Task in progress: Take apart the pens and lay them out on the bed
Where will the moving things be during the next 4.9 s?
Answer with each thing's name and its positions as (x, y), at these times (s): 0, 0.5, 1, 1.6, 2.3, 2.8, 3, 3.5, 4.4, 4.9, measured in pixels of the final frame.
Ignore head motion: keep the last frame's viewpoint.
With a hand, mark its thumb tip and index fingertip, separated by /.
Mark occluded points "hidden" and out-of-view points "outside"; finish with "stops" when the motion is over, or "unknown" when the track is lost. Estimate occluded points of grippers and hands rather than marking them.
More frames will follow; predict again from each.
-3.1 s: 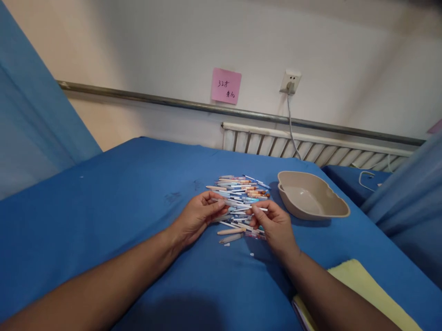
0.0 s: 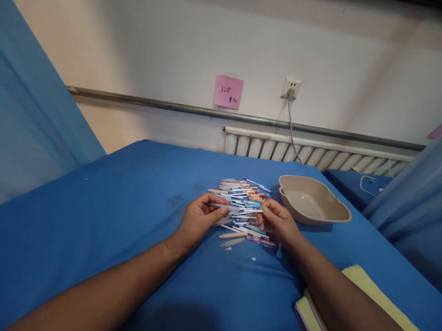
white pen refill: (249, 211) (250, 213) (251, 215) (251, 217) (252, 207) (242, 217) (241, 220) (244, 217) stops
left hand: (230, 210)/(224, 205) (228, 207)/(224, 204) (227, 207)/(226, 206) (228, 209)/(227, 208) (224, 202)/(220, 201) (232, 213)/(226, 207) (236, 220)/(230, 215) (235, 220)/(229, 215) (227, 204)/(222, 203) (224, 202)/(223, 199)
right hand: (264, 207)/(263, 214) (264, 208)/(263, 216) (262, 211)/(261, 218) (262, 211)/(262, 219) (264, 204)/(264, 214) (247, 218)/(249, 223) (245, 222)/(244, 227) (252, 221)/(253, 229) (255, 217)/(258, 226) (255, 216)/(257, 222)

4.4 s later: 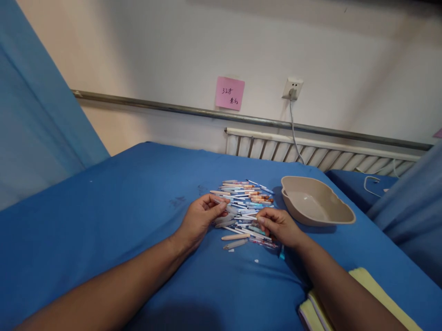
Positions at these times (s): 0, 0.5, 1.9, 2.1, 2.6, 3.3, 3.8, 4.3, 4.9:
grey pen barrel: (229, 208) (227, 206) (215, 208) (221, 201) (224, 204) (237, 223) (236, 222) (237, 225) (236, 219)
white pen refill: (249, 218) (248, 217) (247, 218) (248, 216) (245, 216) (249, 227) (250, 230) (251, 230) (253, 219)
left hand: (229, 205)/(224, 204) (226, 203)/(225, 201) (225, 208)/(231, 201) (225, 202)/(223, 197) (225, 201)/(221, 199) (241, 223)/(238, 218) (241, 223)/(238, 219) (242, 226)/(236, 223) (237, 226)/(236, 221)
right hand: (257, 219)/(261, 227) (258, 217)/(259, 223) (254, 222)/(255, 227) (255, 220)/(256, 225) (254, 220)/(255, 226) (250, 222)/(245, 214) (248, 232)/(242, 219) (254, 233)/(245, 215) (266, 211)/(255, 206)

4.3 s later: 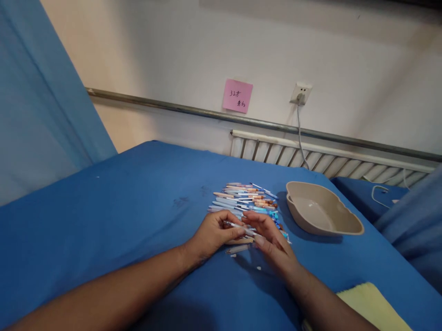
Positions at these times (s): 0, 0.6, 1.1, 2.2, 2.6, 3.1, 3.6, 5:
grey pen barrel: (242, 229) (241, 223) (240, 226) (241, 227) (248, 231) (243, 213) (238, 209) (236, 210)
white pen refill: (256, 235) (258, 224) (259, 229) (260, 231) (265, 228) (251, 201) (242, 194) (248, 204)
pink translucent pen: (265, 248) (265, 248) (265, 248) (265, 248) (265, 248) (265, 248) (258, 247) (265, 225)
left hand: (247, 231)/(240, 227) (241, 230)/(240, 224) (240, 230)/(242, 227) (244, 231)/(242, 230) (245, 236)/(248, 239) (246, 222)/(244, 221) (238, 215)/(243, 215) (238, 213)/(237, 214)
right hand: (260, 239)/(251, 220) (272, 217)/(261, 211) (254, 227)/(253, 227) (253, 229)/(251, 232) (263, 229)/(256, 221) (271, 240)/(275, 243) (269, 248)/(268, 251) (267, 226)/(271, 231)

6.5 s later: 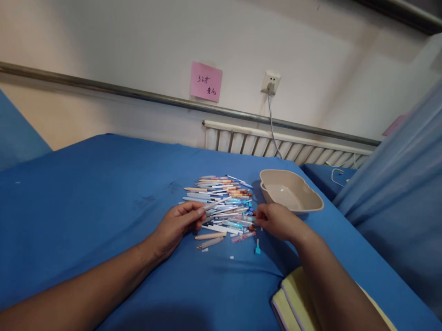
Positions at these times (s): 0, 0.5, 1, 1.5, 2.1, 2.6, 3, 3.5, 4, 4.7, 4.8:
grey pen barrel: (207, 208) (208, 207) (208, 209) (207, 208) (209, 210) (209, 214) (210, 214) (213, 224) (212, 225) stops
white pen refill: (220, 203) (221, 203) (222, 204) (221, 203) (224, 204) (225, 212) (226, 211) (232, 222) (232, 223) stops
left hand: (207, 211)/(206, 212) (206, 211)/(206, 212) (207, 213)/(208, 211) (207, 212)/(207, 213) (209, 215)/(211, 212) (210, 221)/(212, 212) (211, 221)/(214, 213) (217, 229)/(220, 225) (216, 229)/(218, 227) (212, 231)/(215, 234) (213, 231)/(215, 234)
right hand: (258, 221)/(260, 222) (252, 228)/(253, 225) (247, 217)/(247, 217) (258, 217)/(257, 221) (254, 222)/(252, 221) (248, 217)/(247, 218) (241, 219)/(239, 216) (228, 226)/(225, 225) (225, 228)/(223, 226) stops

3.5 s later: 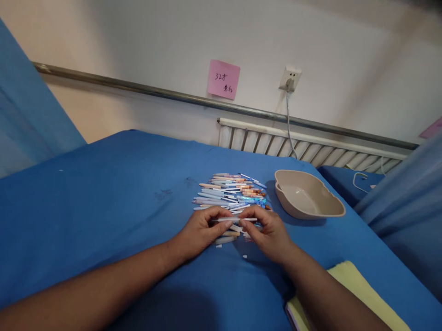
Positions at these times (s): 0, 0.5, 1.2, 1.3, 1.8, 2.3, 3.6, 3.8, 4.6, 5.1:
grey pen barrel: (228, 219) (227, 220) (225, 222) (225, 222) (224, 223) (223, 223) (227, 224) (226, 224) (224, 212) (218, 205)
white pen refill: (247, 219) (247, 220) (244, 223) (246, 222) (245, 222) (244, 225) (245, 225) (243, 224) (246, 208) hidden
left hand: (232, 224)/(234, 221) (231, 224)/(232, 223) (227, 226)/(229, 229) (228, 225)/(230, 229) (234, 226)/(231, 229) (229, 223)/(227, 230) (236, 218)/(229, 229) (235, 218)/(227, 228) (228, 207)/(218, 219) (223, 201)/(210, 211)
right hand: (242, 222)/(240, 221) (240, 225)/(238, 222) (238, 226)/(236, 224) (237, 226)/(237, 223) (236, 227)/(236, 225) (234, 228)/(234, 225) (230, 232)/(237, 223) (230, 231)/(236, 223) (258, 202)/(259, 209) (263, 224)/(261, 225)

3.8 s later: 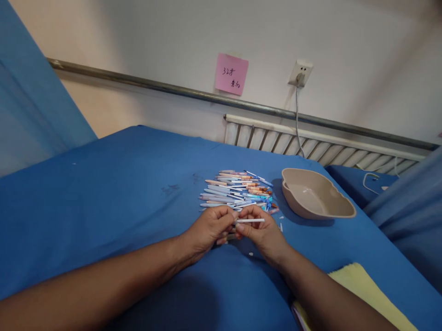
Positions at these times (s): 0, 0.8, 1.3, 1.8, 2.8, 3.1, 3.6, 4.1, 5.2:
grey pen barrel: (233, 220) (231, 208) (224, 200) (227, 203) (229, 209) (229, 210) (230, 211) (231, 211) (227, 207)
white pen refill: (250, 221) (253, 205) hidden hidden hidden hidden hidden hidden hidden
slim pale pen: hidden hidden hidden (263, 213) (246, 213) (246, 215) (247, 217) (249, 216) (244, 211)
left hand: (242, 214)/(233, 224) (235, 203)/(225, 214) (230, 197)/(217, 206) (232, 201)/(220, 213) (234, 207)/(227, 219) (234, 208)/(225, 221) (235, 210)/(228, 222) (236, 209)/(227, 222) (232, 206)/(229, 207)
right hand: (237, 227)/(242, 219) (266, 199)/(266, 206) (269, 222)/(267, 222) (270, 216)/(268, 218) (254, 218)/(246, 216) (255, 219)/(247, 217) (253, 221)/(245, 220) (253, 223)/(251, 218) (255, 215)/(254, 219)

